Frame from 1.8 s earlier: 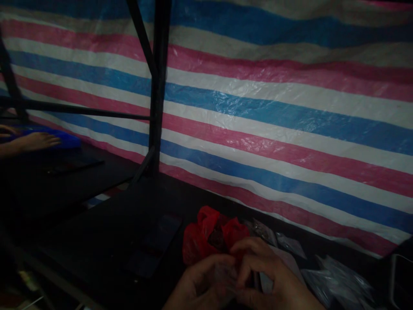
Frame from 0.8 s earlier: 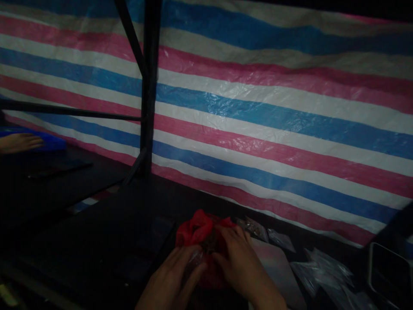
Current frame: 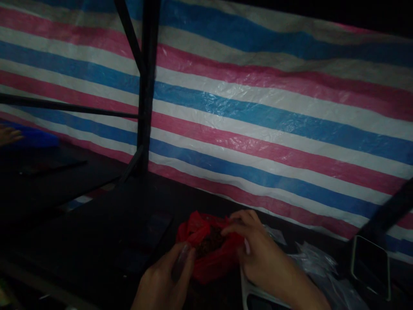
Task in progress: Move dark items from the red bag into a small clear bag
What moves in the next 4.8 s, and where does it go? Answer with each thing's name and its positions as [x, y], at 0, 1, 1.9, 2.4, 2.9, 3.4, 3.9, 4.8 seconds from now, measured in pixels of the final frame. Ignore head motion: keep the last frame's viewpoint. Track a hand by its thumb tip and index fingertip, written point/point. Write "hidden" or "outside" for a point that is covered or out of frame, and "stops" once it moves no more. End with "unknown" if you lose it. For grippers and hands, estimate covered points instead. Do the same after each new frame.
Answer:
small clear zip bag: [181, 261] [187, 264] [202, 253] [202, 254] [207, 263] hidden hidden [200, 251]
red plastic bag: [210, 246] [201, 239] [203, 234] [203, 234] [199, 235] [206, 237] stops
left hand: [190, 251]/[195, 253] [203, 247]/[204, 261] [203, 256]/[200, 236] [202, 255]/[202, 237] [208, 262]/[213, 245] unknown
right hand: [242, 248]/[217, 239] [220, 250]/[204, 247] [221, 254]/[210, 232] [223, 253]/[197, 241] [215, 246]/[198, 238] [220, 245]/[206, 233] [212, 245]/[199, 234] [221, 253]/[199, 242]

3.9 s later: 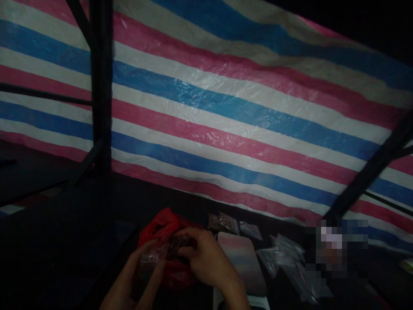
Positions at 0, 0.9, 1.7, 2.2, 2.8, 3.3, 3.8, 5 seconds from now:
small clear zip bag: hidden [167, 262] [140, 261] [132, 260] [151, 255] [161, 260] [155, 256] [153, 255]
small clear scoop cup: [181, 245] [179, 250] [181, 239] [173, 241] [186, 234] [175, 244] [187, 230] [182, 233]
right hand: [181, 254]/[166, 243] [189, 264]/[160, 256] [196, 249]/[181, 234] [183, 246]/[171, 233] [188, 242]/[178, 228] [188, 253]/[159, 243] [191, 239]/[172, 228] [186, 241]/[175, 228]

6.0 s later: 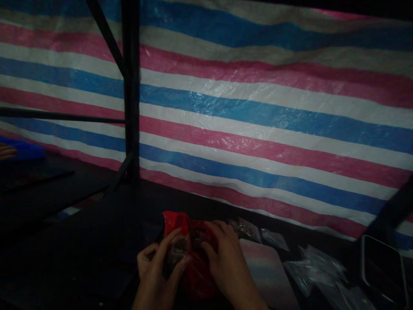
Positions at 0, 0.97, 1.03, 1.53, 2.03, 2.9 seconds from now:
small clear zip bag: [176, 255] [208, 256] [211, 256] [211, 261] [216, 246] [213, 245]
right hand: [207, 242]/[200, 224] [216, 252]/[217, 234] [219, 250]/[220, 231] [222, 245]/[221, 226] [223, 229]/[224, 216] [215, 223]/[218, 208]

